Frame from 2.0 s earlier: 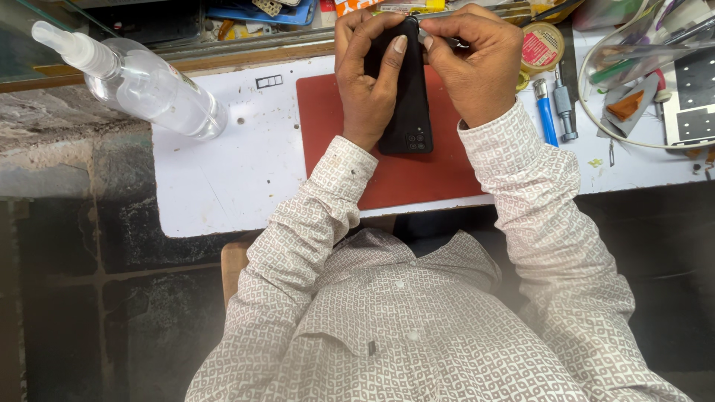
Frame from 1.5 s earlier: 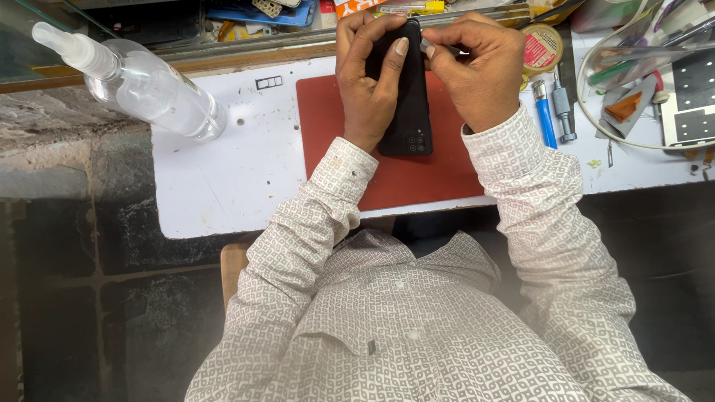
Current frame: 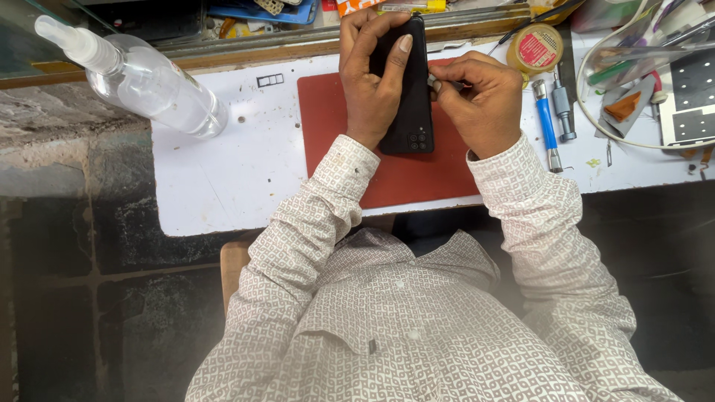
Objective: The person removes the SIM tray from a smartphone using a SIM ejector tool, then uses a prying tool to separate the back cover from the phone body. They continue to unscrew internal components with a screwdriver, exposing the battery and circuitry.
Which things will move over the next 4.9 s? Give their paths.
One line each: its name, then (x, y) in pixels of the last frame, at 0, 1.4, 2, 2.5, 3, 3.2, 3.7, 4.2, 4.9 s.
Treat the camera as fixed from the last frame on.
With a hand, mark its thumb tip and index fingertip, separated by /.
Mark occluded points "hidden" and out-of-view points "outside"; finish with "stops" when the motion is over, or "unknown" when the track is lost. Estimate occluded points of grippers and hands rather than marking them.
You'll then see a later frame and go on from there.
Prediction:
black smartphone body: (406, 86) (402, 82) (374, 91) (363, 123) (359, 132) (361, 132) (360, 130) (357, 124) (375, 124)
black phone back cover: (407, 88) (402, 84) (374, 91) (362, 124) (359, 132) (360, 131) (359, 130) (357, 124) (375, 122)
small metal prying blade: (431, 80) (433, 135) (425, 135) (428, 126) (418, 129) (420, 130) (416, 145) (412, 147) hidden
left hand: (407, 40)/(405, 18) (397, 32)/(394, 11) (356, 28)/(332, 13) (342, 109)/(311, 72) (341, 133)/(347, 101) (341, 132)/(346, 101) (341, 131)/(347, 101) (338, 126)/(344, 96) (357, 130)/(357, 99)
right hand: (440, 80)/(432, 72) (438, 137)/(433, 129) (432, 131)/(428, 121) (432, 123)/(428, 114) (422, 125)/(419, 118) (424, 127)/(421, 121) (418, 145)/(416, 137) (416, 150)/(414, 141) (430, 135)/(432, 130)

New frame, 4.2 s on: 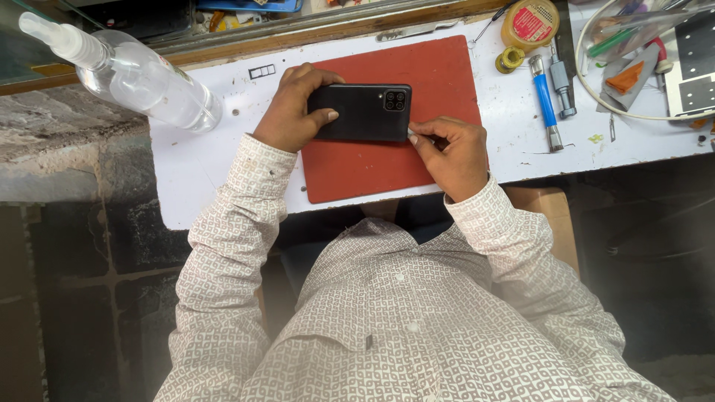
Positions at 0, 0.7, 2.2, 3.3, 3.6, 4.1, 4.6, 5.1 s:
black smartphone body: (352, 113) (371, 112) (378, 112) (376, 119) stops
black phone back cover: (353, 113) (372, 111) (379, 109) (369, 98) (352, 80) (269, 76) (373, 97) (324, 139)
small metal prying blade: (410, 134) hidden (457, 135) (471, 135) (482, 125) (471, 124) (488, 115) (505, 106)
left hand: (334, 116)/(339, 86) (355, 120)/(353, 88) (393, 156)/(367, 85) (383, 142)/(361, 79) (357, 128)/(341, 67) (242, 93)/(274, 55) (327, 93)/(385, 72) (303, 132)/(313, 132)
right hand: (414, 137)/(411, 128) (427, 121)/(429, 116) (457, 122)/(435, 101) (475, 126)/(457, 104) (483, 124)/(469, 104) (478, 130)/(466, 113) (438, 132)/(430, 123) (414, 154)/(407, 145)

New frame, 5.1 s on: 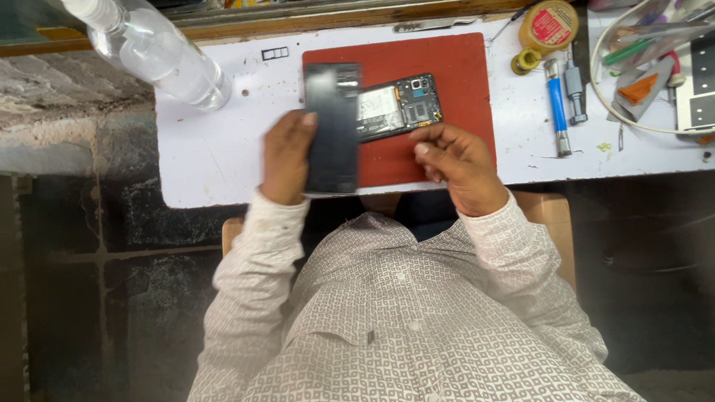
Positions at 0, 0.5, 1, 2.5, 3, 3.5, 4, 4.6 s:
black smartphone body: (385, 109) (385, 109) (385, 110) (411, 137) (408, 135) (405, 129) (401, 113) (401, 113)
black phone back cover: (332, 127) (272, 121) stops
small metal prying blade: (515, 108) (531, 101) (531, 110) stops
left hand: (310, 119)/(320, 119) (259, 112)/(246, 112) (352, 151)/(322, 87) (377, 177)/(359, 108) (376, 177)/(356, 109) (374, 167)/(356, 94) (359, 116)/(363, 95) (371, 129)/(372, 106)
right hand: (421, 149)/(414, 140) (525, 104)/(526, 90) (519, 109)/(526, 101) (437, 109)/(424, 104) (507, 107)/(504, 94) (419, 172)/(422, 130) (410, 136)/(416, 115) (409, 133)/(416, 113)

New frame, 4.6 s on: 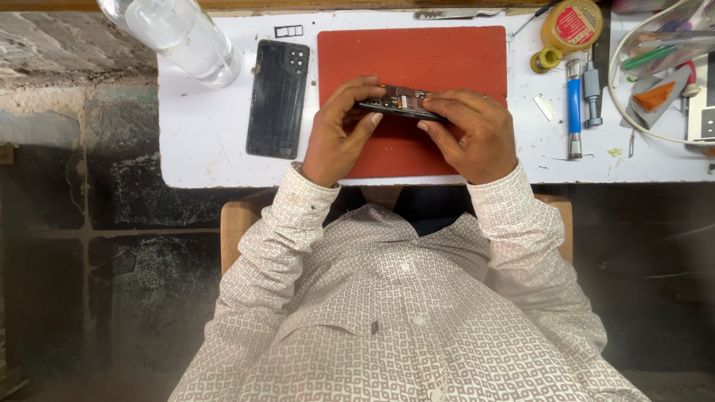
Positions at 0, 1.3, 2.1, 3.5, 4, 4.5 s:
black smartphone body: (411, 104) (406, 99) (400, 93) (431, 117) stops
small metal prying blade: (544, 107) (544, 107) (544, 107) (516, 161) (551, 160) (451, 135)
left hand: (380, 118)/(383, 94) (390, 102)/(382, 88) (394, 100)/(368, 60) (407, 127)/(403, 106) stops
right hand: (419, 125)/(428, 104) (419, 111)/(418, 98) (414, 104)/(414, 92) (492, 183)/(512, 165) (568, 166)/(573, 165) (458, 138)/(463, 127)

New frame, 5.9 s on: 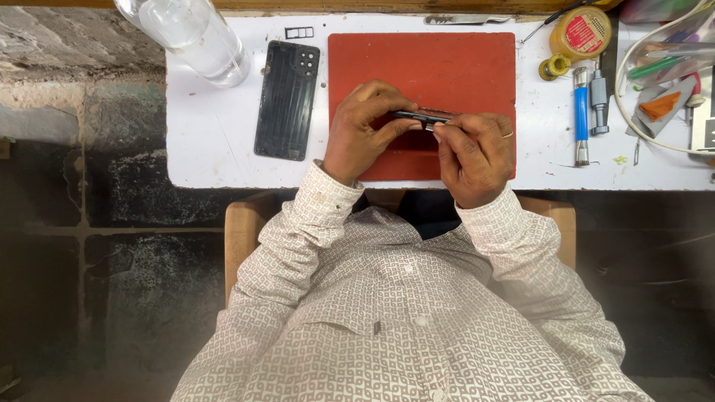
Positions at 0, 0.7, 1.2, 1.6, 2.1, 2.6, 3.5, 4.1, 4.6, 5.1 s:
black smartphone body: (433, 116) (434, 116) (426, 115) (425, 115) (429, 116) (430, 115) (428, 112) (437, 117) (425, 115) (406, 113)
small metal prying blade: (431, 126) (428, 124) (420, 123) (417, 123) (423, 115) (428, 115) (431, 113) (505, 83) (514, 89) (514, 89)
left hand: (416, 126)/(413, 108) (416, 125)/(413, 108) (413, 123)/(412, 108) (413, 123)/(412, 108) (412, 123)/(412, 109) (404, 122)/(408, 110) (414, 117)/(408, 108) (412, 120)/(407, 113) (410, 122)/(404, 112) (392, 118)/(404, 111)
right hand: (436, 125)/(440, 127) (435, 124)/(435, 125) (423, 123)/(427, 122) (423, 123)/(427, 123) (425, 123)/(419, 117) (432, 123)/(428, 118) (424, 117)/(425, 114) (508, 85)/(509, 79) (438, 126)/(435, 112) (420, 116)/(421, 111)

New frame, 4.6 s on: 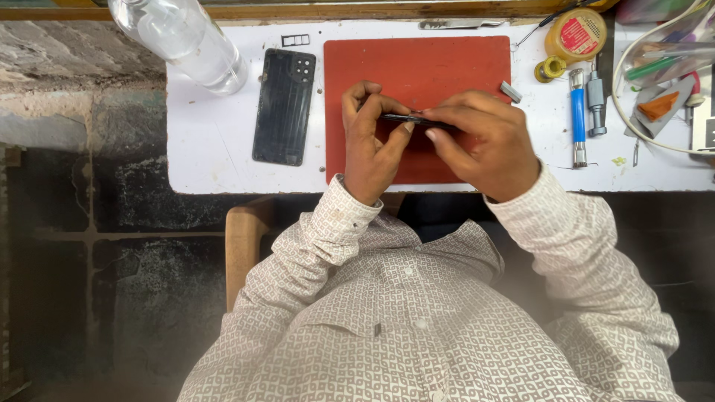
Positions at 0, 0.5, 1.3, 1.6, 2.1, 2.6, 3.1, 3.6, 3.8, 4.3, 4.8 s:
black smartphone body: (422, 119) (403, 118) (383, 114) (382, 115) (381, 109) (390, 115) (436, 124) (439, 119) stops
left hand: (408, 126)/(402, 116) (390, 122)/(402, 116) (385, 123)/(377, 102) (388, 124)/(380, 85) (386, 114)/(377, 72) (382, 127)/(389, 82) (395, 144)/(402, 127) (409, 135)/(417, 116) (410, 131)/(413, 118) (405, 122)/(404, 121) (404, 122)/(402, 122)
right hand: (435, 130)/(431, 116) (418, 120)/(418, 115) (398, 120)/(412, 121) (395, 121)/(404, 120) (395, 116)/(404, 119) (407, 91)/(410, 89) (468, 133)/(455, 112) (476, 135)/(456, 107) stops

